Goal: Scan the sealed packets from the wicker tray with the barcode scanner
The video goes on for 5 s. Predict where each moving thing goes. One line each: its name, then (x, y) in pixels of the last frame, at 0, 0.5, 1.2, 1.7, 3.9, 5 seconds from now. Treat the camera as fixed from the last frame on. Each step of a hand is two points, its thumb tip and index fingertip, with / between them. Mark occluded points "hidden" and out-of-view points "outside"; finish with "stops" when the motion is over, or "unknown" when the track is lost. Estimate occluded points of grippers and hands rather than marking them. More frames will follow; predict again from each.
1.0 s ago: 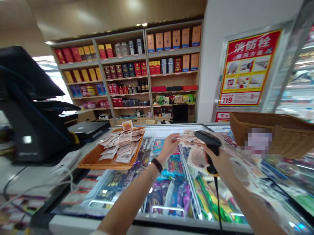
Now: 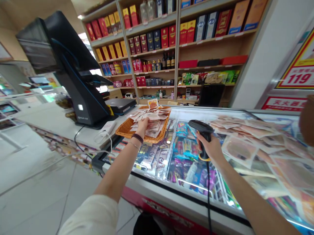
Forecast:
black handheld barcode scanner: (203, 129) (206, 129) (202, 132) (203, 131) (288, 135) (200, 129)
sealed translucent snack packet: (163, 121) (176, 115) (182, 126) (182, 127) (237, 121) hidden
right hand: (195, 133)/(198, 137) (197, 133)/(201, 142) (195, 135)/(201, 145) (196, 134)/(201, 144) (272, 136)/(274, 149) (192, 132)/(196, 140)

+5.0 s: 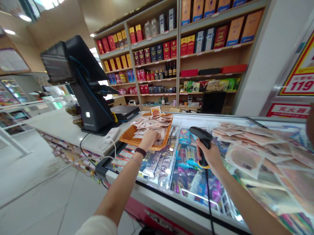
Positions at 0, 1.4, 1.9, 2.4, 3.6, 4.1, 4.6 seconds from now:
black handheld barcode scanner: (203, 136) (204, 137) (207, 137) (211, 137) (222, 138) (310, 153) (287, 145)
sealed translucent snack packet: hidden (151, 127) (174, 124) (190, 134) (190, 133) (248, 125) (240, 127)
left hand: (158, 134)/(156, 139) (147, 134)/(148, 128) (167, 128)/(167, 119) (186, 139)/(185, 138) (189, 138)/(186, 136) (246, 128)/(241, 127) (228, 133)/(227, 129)
right hand: (194, 139)/(199, 147) (196, 141)/(200, 149) (199, 140)/(203, 148) (205, 141)/(208, 151) (214, 141)/(219, 152) (297, 155)/(300, 172) (264, 144)/(269, 160)

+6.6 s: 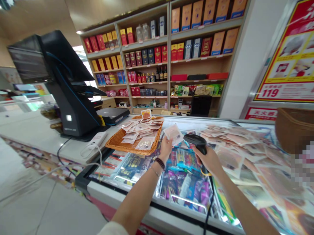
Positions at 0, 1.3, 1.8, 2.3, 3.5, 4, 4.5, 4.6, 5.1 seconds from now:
black handheld barcode scanner: (197, 142) (249, 144) (284, 156) (219, 136) (194, 140) (196, 142) stops
sealed translucent snack packet: (174, 135) (199, 129) (243, 134) hidden hidden hidden hidden hidden hidden
sealed translucent snack packet: (145, 143) (145, 143) (145, 143) hidden hidden hidden (172, 136) stops
left hand: (175, 138)/(172, 135) (206, 129)/(202, 129) (249, 138)/(246, 138) (174, 130)/(174, 128) unknown
right hand: (192, 146)/(197, 156) (240, 149)/(245, 162) (269, 158)/(273, 173) (210, 140)/(215, 152) (187, 144)/(192, 150) (189, 146)/(196, 153) (189, 148)/(196, 157) stops

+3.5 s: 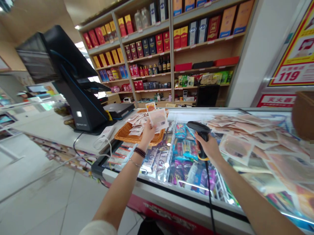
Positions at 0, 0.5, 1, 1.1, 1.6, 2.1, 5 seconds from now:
black handheld barcode scanner: (200, 129) (203, 131) (199, 133) (199, 133) (201, 132) (242, 130) (194, 129)
sealed translucent snack packet: hidden hidden (177, 127) (177, 127) (178, 127) (203, 120) hidden
right hand: (193, 133)/(198, 140) (195, 135)/(202, 142) (195, 138)/(202, 146) (195, 138)/(202, 146) (196, 137)/(203, 145) (234, 134)/(239, 146) (188, 133)/(194, 141)

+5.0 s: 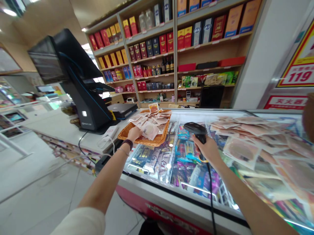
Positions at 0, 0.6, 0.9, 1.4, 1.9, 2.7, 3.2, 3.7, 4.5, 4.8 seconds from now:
black handheld barcode scanner: (197, 131) (199, 131) (201, 131) (219, 131) (203, 138) (243, 132) (311, 148) (236, 127) (202, 130) (204, 131)
sealed translucent snack packet: (149, 129) (154, 129) (167, 128) (190, 126) (188, 129) (197, 125) (256, 125) hidden hidden hidden
sealed translucent snack packet: hidden hidden hidden (148, 133) (148, 133) (148, 133) (148, 133) (149, 132) (150, 130) (156, 127)
left hand: (141, 132)/(141, 134) (148, 126)/(148, 128) unknown
right hand: (191, 135)/(197, 143) (193, 135)/(197, 142) (194, 135)/(199, 143) (212, 136)/(217, 146) (203, 145)/(207, 147) (236, 138)/(240, 149) (290, 151)/(293, 169) (225, 132)/(230, 144) (194, 134)/(199, 142) (196, 135)/(200, 141)

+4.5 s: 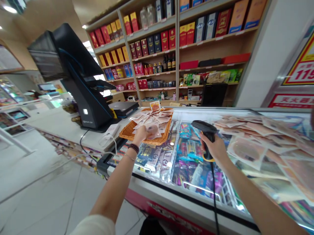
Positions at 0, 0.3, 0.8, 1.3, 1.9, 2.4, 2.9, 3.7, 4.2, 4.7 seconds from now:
black handheld barcode scanner: (206, 129) (208, 129) (212, 130) (204, 134) (231, 129) (313, 142) (278, 134) (205, 129) (211, 130) (213, 131)
sealed translucent snack packet: (152, 129) (158, 125) (189, 129) (185, 130) (188, 129) (264, 121) (257, 125) stops
sealed translucent snack packet: hidden hidden (148, 131) (148, 131) (148, 131) (148, 131) (148, 131) (152, 130) (161, 120) (186, 130)
left hand: (152, 134)/(147, 132) (156, 129)/(154, 124) (187, 132)/(185, 125) (187, 134)/(183, 127) (187, 128)/(185, 128) (255, 118)/(248, 121) unknown
right hand: (198, 133)/(203, 141) (199, 133)/(204, 140) (204, 134)/(210, 142) (200, 139)/(205, 148) (223, 133)/(228, 145) (293, 144)/(294, 160) (263, 137)/(266, 151) (198, 134)/(203, 140) (202, 135)/(207, 144) (204, 134)/(209, 144)

